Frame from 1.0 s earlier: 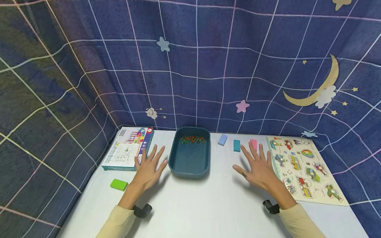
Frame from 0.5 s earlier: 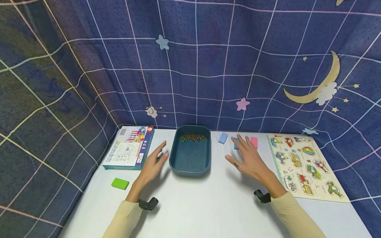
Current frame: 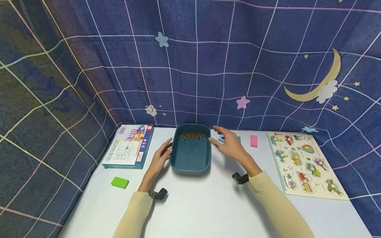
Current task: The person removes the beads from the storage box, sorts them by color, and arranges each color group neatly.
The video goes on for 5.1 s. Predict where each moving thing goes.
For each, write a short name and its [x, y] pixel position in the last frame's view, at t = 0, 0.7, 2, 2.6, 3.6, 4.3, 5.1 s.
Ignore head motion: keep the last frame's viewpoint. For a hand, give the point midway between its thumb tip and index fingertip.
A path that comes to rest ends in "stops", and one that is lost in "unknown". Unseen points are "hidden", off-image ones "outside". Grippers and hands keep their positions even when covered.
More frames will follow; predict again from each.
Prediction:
green bead: hidden hidden hidden [215, 142] [214, 151] stops
right hand: [207, 133] [185, 132] [184, 132] [211, 140] [211, 150] [206, 135] [179, 139]

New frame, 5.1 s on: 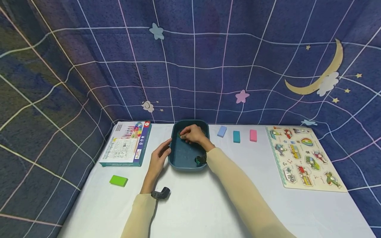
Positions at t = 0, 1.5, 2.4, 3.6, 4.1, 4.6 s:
right hand: [177, 136] [214, 144] [213, 147] [181, 133] [178, 138] [177, 137]

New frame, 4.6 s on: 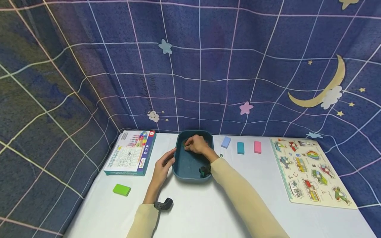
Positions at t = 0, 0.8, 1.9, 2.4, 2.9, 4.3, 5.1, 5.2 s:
green bead: hidden hidden hidden hidden hidden hidden [203, 140] [211, 141]
right hand: [181, 146] [218, 150] [223, 157] [206, 142] [182, 142] [179, 150] [199, 138] [207, 141]

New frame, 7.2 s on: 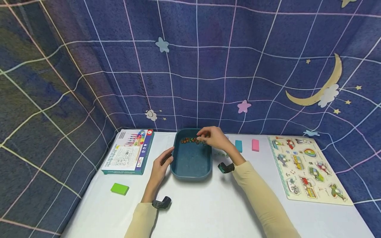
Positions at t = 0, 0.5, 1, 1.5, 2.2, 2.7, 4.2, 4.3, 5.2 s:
red bead: hidden hidden hidden [186, 139] [219, 156] [216, 162] hidden hidden hidden
right hand: [194, 137] [183, 141] [180, 145] [183, 139] [216, 154] [213, 161] [182, 139] [181, 140] [180, 145]

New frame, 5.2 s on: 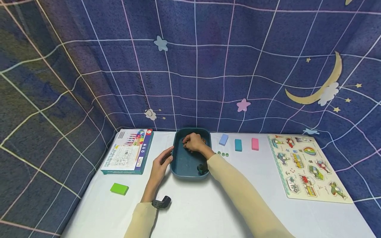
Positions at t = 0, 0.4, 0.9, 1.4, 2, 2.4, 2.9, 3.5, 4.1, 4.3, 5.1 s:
red bead: hidden [184, 138] [210, 145] [221, 161] stops
red bead: hidden hidden hidden hidden hidden hidden hidden hidden [184, 139] [188, 138] [227, 162]
right hand: [180, 144] [180, 137] [205, 145] [218, 160] [216, 161] [206, 142] [181, 134] [179, 142] [179, 138] [184, 137] [224, 160]

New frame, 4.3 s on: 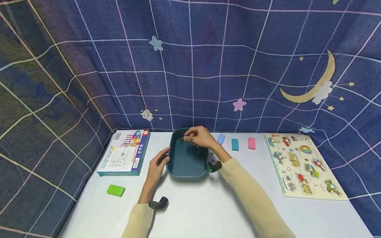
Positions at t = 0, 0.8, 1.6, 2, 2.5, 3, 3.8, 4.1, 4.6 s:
red bead: [185, 138] [224, 162] stops
red bead: hidden hidden hidden hidden hidden hidden [187, 137] [209, 145] [227, 163]
right hand: [181, 137] [220, 160] [220, 161] [203, 143] [180, 135] [177, 143] [183, 137] [204, 144] [223, 163]

